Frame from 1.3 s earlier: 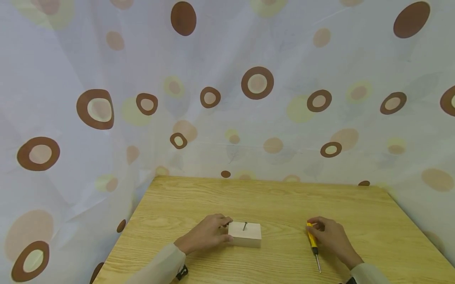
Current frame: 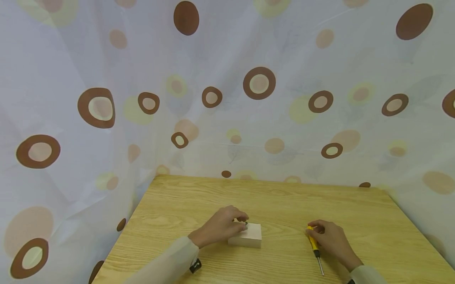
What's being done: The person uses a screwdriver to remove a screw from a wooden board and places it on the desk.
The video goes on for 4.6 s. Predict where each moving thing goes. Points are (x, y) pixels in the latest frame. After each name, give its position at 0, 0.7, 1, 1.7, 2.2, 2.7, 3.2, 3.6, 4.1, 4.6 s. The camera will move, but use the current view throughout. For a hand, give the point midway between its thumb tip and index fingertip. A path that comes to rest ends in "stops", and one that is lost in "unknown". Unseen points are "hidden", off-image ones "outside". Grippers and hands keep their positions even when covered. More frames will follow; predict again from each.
small dark screw: (246, 225) hidden hidden hidden (232, 218) (214, 222) (209, 223) hidden hidden hidden
left hand: (253, 220) (253, 222) (253, 222) (251, 218) (238, 215) (221, 219) (215, 220) (213, 221) (212, 224) (212, 225)

